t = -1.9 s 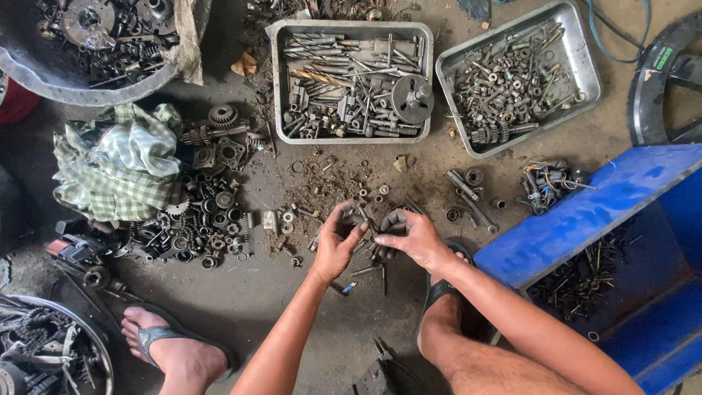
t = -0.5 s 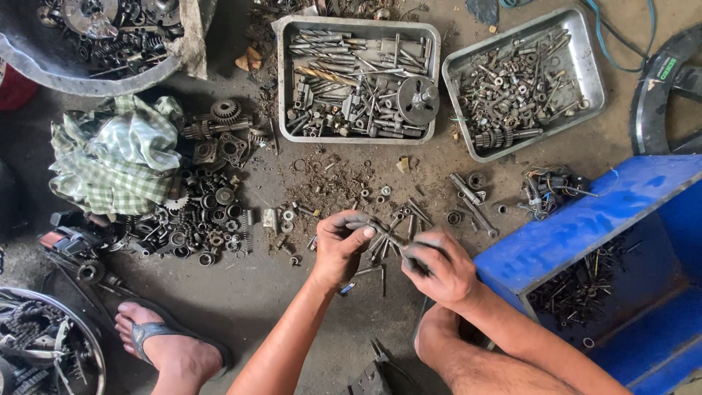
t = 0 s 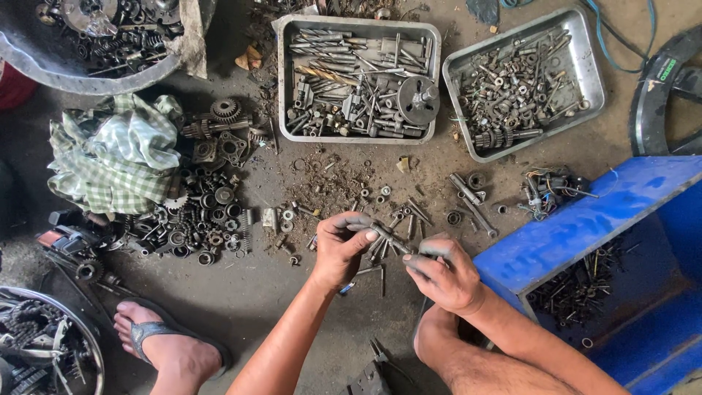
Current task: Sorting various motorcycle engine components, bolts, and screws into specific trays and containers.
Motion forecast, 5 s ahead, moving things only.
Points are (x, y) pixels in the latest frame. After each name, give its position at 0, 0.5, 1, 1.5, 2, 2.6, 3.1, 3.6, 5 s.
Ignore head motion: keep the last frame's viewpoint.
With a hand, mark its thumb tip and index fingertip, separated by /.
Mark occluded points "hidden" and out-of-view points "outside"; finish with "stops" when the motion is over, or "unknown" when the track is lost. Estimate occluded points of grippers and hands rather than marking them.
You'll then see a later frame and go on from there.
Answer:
stepped steel shaft: (392, 239) (393, 237) (394, 234) (378, 232) hidden hidden hidden hidden hidden
handful of small bolts: hidden hidden hidden (364, 224) (286, 208) hidden hidden hidden hidden
left hand: (380, 233)/(373, 222) (374, 231)/(368, 221) (373, 231)/(366, 221) (364, 207)/(373, 204) (264, 182)/(286, 158) (311, 190)/(311, 197) (344, 225)/(337, 224) (316, 181)/(308, 165) (366, 232)/(365, 227)
right hand: (408, 253)/(408, 261) (412, 240)/(419, 236) (412, 240)/(419, 237) (385, 249)/(387, 234) (413, 224)/(415, 216) (407, 225)/(408, 215) (392, 245)/(391, 233) (383, 126)/(388, 120) (368, 221)/(369, 213)

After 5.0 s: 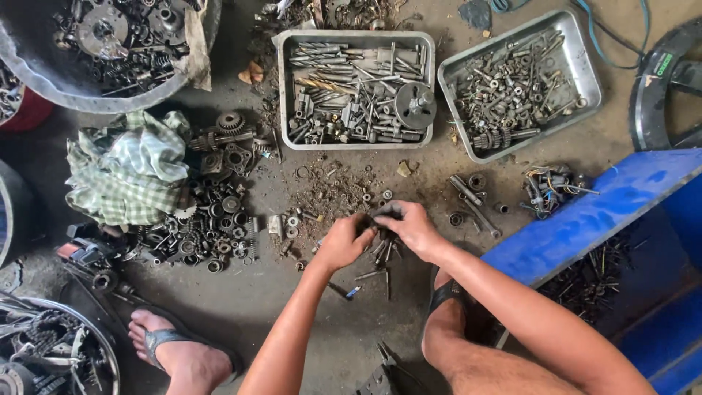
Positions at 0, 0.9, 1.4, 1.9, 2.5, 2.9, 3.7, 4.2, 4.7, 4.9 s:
left hand: (371, 233)/(371, 228) (311, 199)/(306, 199) (305, 218)/(299, 213) (353, 222)/(346, 212) (314, 135)/(311, 126) (320, 199)/(315, 192) (335, 212)/(328, 208) (315, 225)/(310, 216) (329, 234)/(325, 228) (269, 214)/(277, 217)
right hand: (374, 222)/(375, 215) (379, 129)/(385, 123) (386, 209)/(383, 202) (376, 203)/(375, 192) (391, 205)/(389, 196) (385, 215)/(384, 204) (384, 215)/(381, 207) (381, 233)/(377, 227) (392, 289)/(386, 274) (385, 287)/(379, 273)

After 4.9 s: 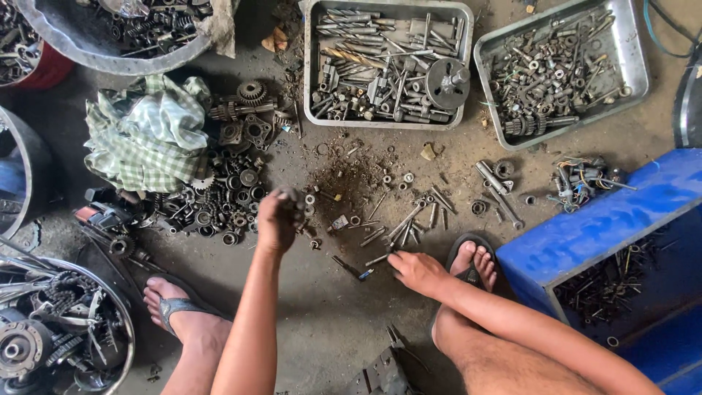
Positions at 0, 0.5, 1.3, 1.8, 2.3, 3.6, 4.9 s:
left hand: (286, 192)/(293, 196) (360, 237)/(349, 227) (378, 265)/(365, 258) (401, 128)/(387, 119) (401, 162)/(390, 158) (402, 265)/(392, 261) (408, 220)/(402, 220)
right hand: (396, 274)/(391, 260) (412, 238)/(415, 232) (399, 278)/(397, 262) (410, 221)/(417, 210) (440, 211)/(445, 203) (421, 247)/(427, 247) (454, 203)/(457, 205)

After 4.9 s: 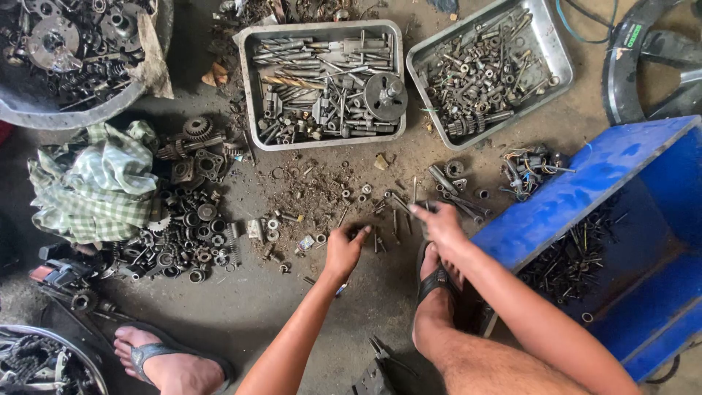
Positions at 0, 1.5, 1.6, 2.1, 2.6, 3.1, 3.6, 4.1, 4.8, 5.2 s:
thick steel dowel: hidden (390, 214) (389, 209) (384, 205) (382, 204) (377, 190) hidden hidden hidden hidden
left hand: (371, 229)/(367, 230) (361, 233)/(356, 235) (361, 233)/(357, 234) (379, 222)/(374, 226) (380, 223)/(372, 219) (367, 216)/(363, 217) (360, 221)/(358, 223) (358, 229)/(355, 229) (377, 252)/(366, 251) (362, 240)/(361, 240)
right hand: (412, 205)/(417, 207) (392, 211)/(397, 209) (394, 208)/(395, 208) (388, 208)/(387, 209) (386, 206)/(386, 204) (380, 183)/(384, 186) (382, 117)/(387, 116) (407, 207)/(415, 206) (404, 206)/(409, 196) (395, 246)/(402, 239)

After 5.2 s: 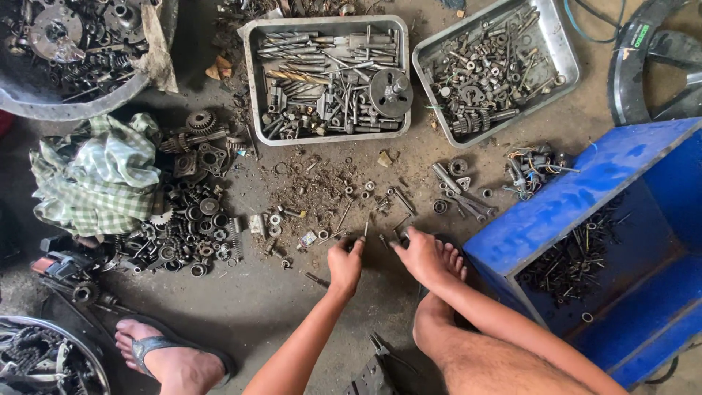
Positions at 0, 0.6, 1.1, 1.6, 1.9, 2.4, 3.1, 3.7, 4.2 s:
handful of steel pins and small parts: (365, 230) (359, 255) (338, 230) (316, 226) (277, 225) (237, 232) (228, 240) hidden hidden
slim steel pin: hidden (396, 241) (372, 222) (373, 218) (407, 236) hidden hidden hidden hidden
left hand: (363, 240)/(362, 240) (340, 232)/(361, 231) (314, 214)/(344, 197) (294, 202)/(314, 195) (249, 201)/(266, 195) (206, 211)/(225, 221) (216, 218)/(227, 227) (245, 235)/(242, 232) (263, 245)/(259, 243)
right hand: (395, 246)/(402, 239) (397, 221)/(398, 223) (372, 223)/(372, 215) (377, 201)/(371, 196) (405, 227)/(416, 219) (393, 248)/(400, 240) (361, 279)/(355, 268) (364, 258)/(359, 245) (360, 256)/(357, 246)

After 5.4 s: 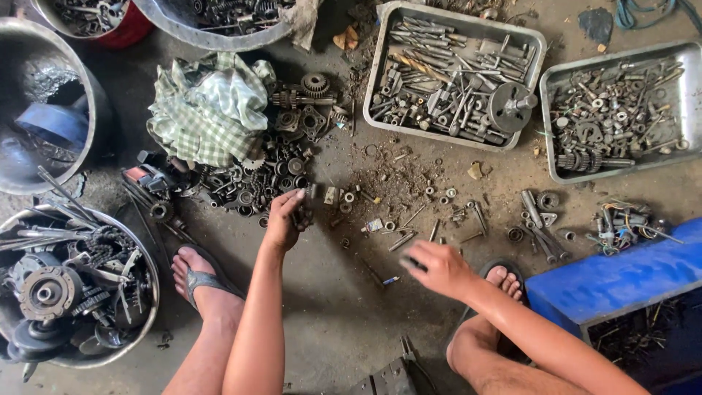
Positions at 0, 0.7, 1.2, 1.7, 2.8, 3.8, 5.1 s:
handful of steel pins and small parts: (299, 213) (295, 205) (311, 203) (326, 201) (381, 222) (333, 208) (344, 201)
left hand: (302, 193)/(307, 203) (296, 188)/(299, 193) (289, 183)/(292, 189) (339, 204)/(338, 204) (386, 219)/(391, 212) (317, 190)/(332, 179) (347, 214)/(344, 202)
right hand: (403, 264)/(403, 256) (444, 356)/(446, 357) (410, 326)/(401, 317) (403, 319)/(400, 307) (395, 232)/(396, 228) (409, 234)/(408, 232) (439, 252)/(439, 250)

